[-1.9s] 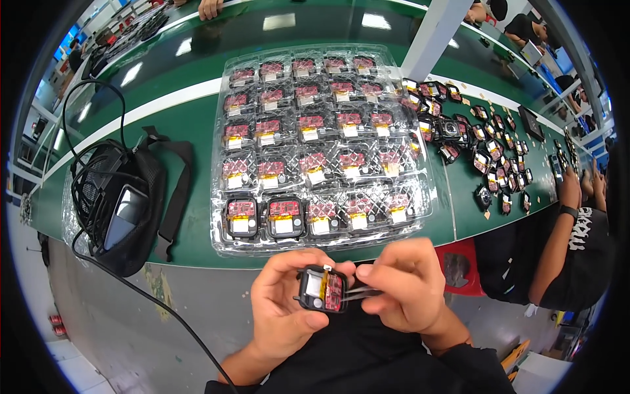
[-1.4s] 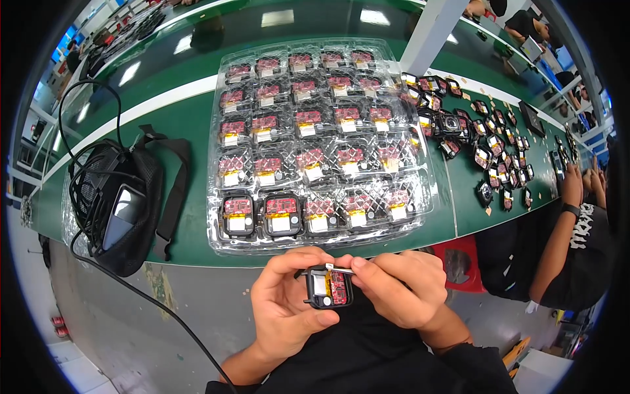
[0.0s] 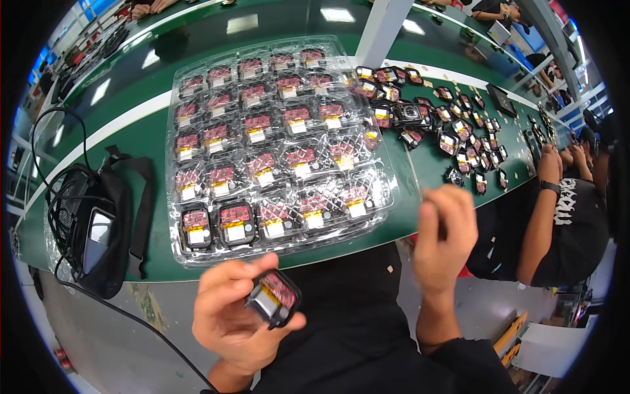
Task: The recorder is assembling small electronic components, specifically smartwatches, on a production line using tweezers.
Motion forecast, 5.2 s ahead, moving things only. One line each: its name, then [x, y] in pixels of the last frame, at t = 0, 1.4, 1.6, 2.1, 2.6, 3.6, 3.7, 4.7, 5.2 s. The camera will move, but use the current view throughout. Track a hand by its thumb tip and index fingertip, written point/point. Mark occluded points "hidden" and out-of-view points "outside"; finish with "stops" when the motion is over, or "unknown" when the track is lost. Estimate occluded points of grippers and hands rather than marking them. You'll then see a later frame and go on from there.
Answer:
metal tweezers: hidden [439, 187] [440, 190] [448, 198] [418, 183] [429, 298] [428, 298] [389, 284] [390, 277]
open black smartwatch with red circuit board: [274, 298] [282, 206] [288, 205] [297, 211] [292, 203] [287, 212] stops
open black smartwatch with red circuit board: [453, 178] [435, 187] [434, 184] [432, 183] [422, 181] [424, 306] [423, 305] [429, 290] [435, 272]
left hand: [312, 321]/[249, 277] [299, 255]/[294, 205] [297, 265]/[297, 207] [305, 277]/[296, 214] [303, 259]/[294, 201] [384, 326]/[380, 293] [385, 323]/[385, 304] [389, 326]/[369, 268] [397, 317]/[380, 257]
right hand: [418, 206]/[427, 191] [427, 175]/[438, 178] [431, 178]/[441, 179] [428, 182]/[440, 182] [425, 185]/[428, 169] [410, 292]/[379, 290] [407, 295]/[378, 292] [399, 292]/[407, 277] [394, 282]/[410, 271]

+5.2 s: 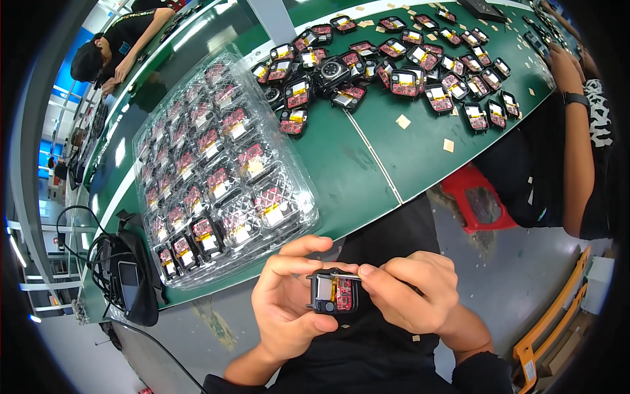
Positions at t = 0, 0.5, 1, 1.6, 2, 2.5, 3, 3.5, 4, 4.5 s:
metal tweezers: [349, 277] [358, 272] [359, 271] [397, 241] [466, 142] [457, 156] [450, 160] [411, 188] [398, 206] [336, 325]
open black smartwatch with red circuit board: [334, 293] [337, 287] [342, 286] [276, 290] [245, 217] [249, 211] [247, 214] [247, 208] [240, 215] [240, 215]
open black smartwatch with red circuit board: [475, 116] [475, 116] [475, 116] [475, 116] [474, 116] [453, 132] [443, 140] [401, 169] [378, 190] [324, 285]
left hand: [333, 332]/[314, 261] [335, 326]/[319, 255] [345, 322]/[321, 255] [304, 335]/[246, 272] [277, 236]/[245, 227] [262, 231]/[250, 234] [270, 229]/[249, 225] [275, 240]/[255, 213] [291, 295]/[255, 282] [334, 294]/[333, 249]
right hand: [368, 278]/[366, 270] [369, 274]/[372, 264] [366, 273]/[370, 263] [395, 248]/[399, 230] [467, 140]/[473, 125] [451, 152]/[463, 141] [445, 157]/[456, 146] [402, 189]/[412, 172] [382, 211]/[394, 181] [353, 296]/[348, 287]

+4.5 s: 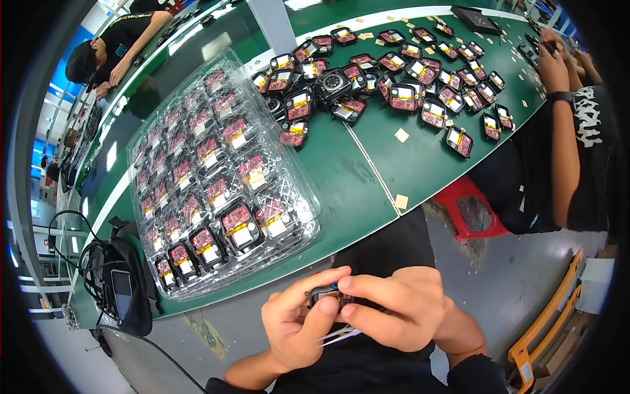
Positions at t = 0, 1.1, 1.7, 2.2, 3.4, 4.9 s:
metal tweezers: [340, 336] [345, 279] [345, 280] [343, 276] [454, 154] [367, 280]
open black smartwatch with red circuit board: [328, 297] [328, 295] [324, 296] [326, 292] [279, 198] [273, 209]
open black smartwatch with red circuit board: [458, 141] [458, 141] [458, 141] [458, 141] [460, 145] [334, 290]
left hand: [336, 305]/[333, 262] [324, 333]/[317, 259] [325, 331]/[314, 257] [327, 324]/[312, 251] [294, 235]/[288, 211] [350, 323]/[312, 258]
right hand: [354, 307]/[350, 299] [368, 284]/[365, 269] [360, 283]/[362, 274] [365, 280]/[360, 270] [448, 163]/[462, 144] [367, 278]/[373, 257]

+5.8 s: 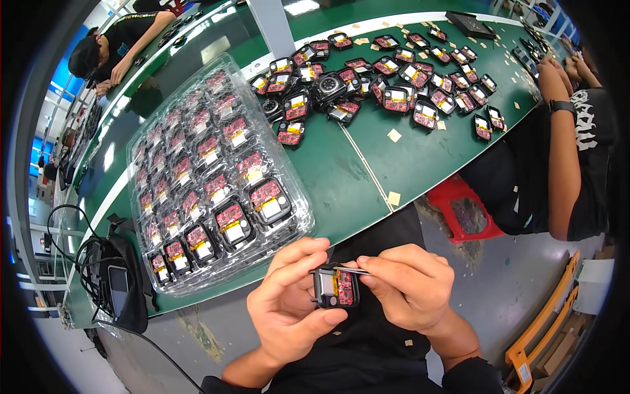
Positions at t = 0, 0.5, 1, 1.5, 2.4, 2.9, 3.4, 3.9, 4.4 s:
metal tweezers: [354, 271] [368, 239] [344, 145] [361, 163] stops
open black smartwatch with red circuit board: [336, 287] [280, 328] [145, 236] [145, 228] [146, 231] [145, 228] [146, 226] stops
open black smartwatch with red circuit board: [344, 111] [344, 111] [344, 110] [354, 147] [353, 157] stops
left hand: [347, 315]/[318, 252] [310, 356]/[265, 306] [163, 244]/[151, 245] [164, 250]/[154, 238] [165, 257]/[150, 231] [150, 243]/[141, 226] [150, 243]/[146, 230] [154, 243]/[150, 234] [155, 244]/[152, 225]
right hand: [358, 278]/[363, 259] [373, 242]/[368, 223] [339, 153]/[347, 116] [359, 169]/[358, 148] [356, 175]/[357, 152] stops

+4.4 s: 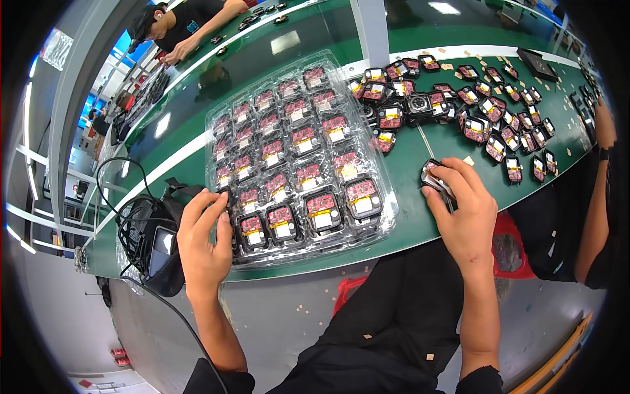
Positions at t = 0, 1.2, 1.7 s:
metal tweezers: [439, 185] hidden [394, 273]
open black smartwatch with red circuit board: [433, 173] [390, 271] [391, 278]
left hand: [221, 215]/[223, 197] [403, 301]/[372, 264] [385, 313]/[373, 257]
right hand: [430, 190]/[437, 170] [381, 337]/[393, 273] [413, 286]/[414, 269]

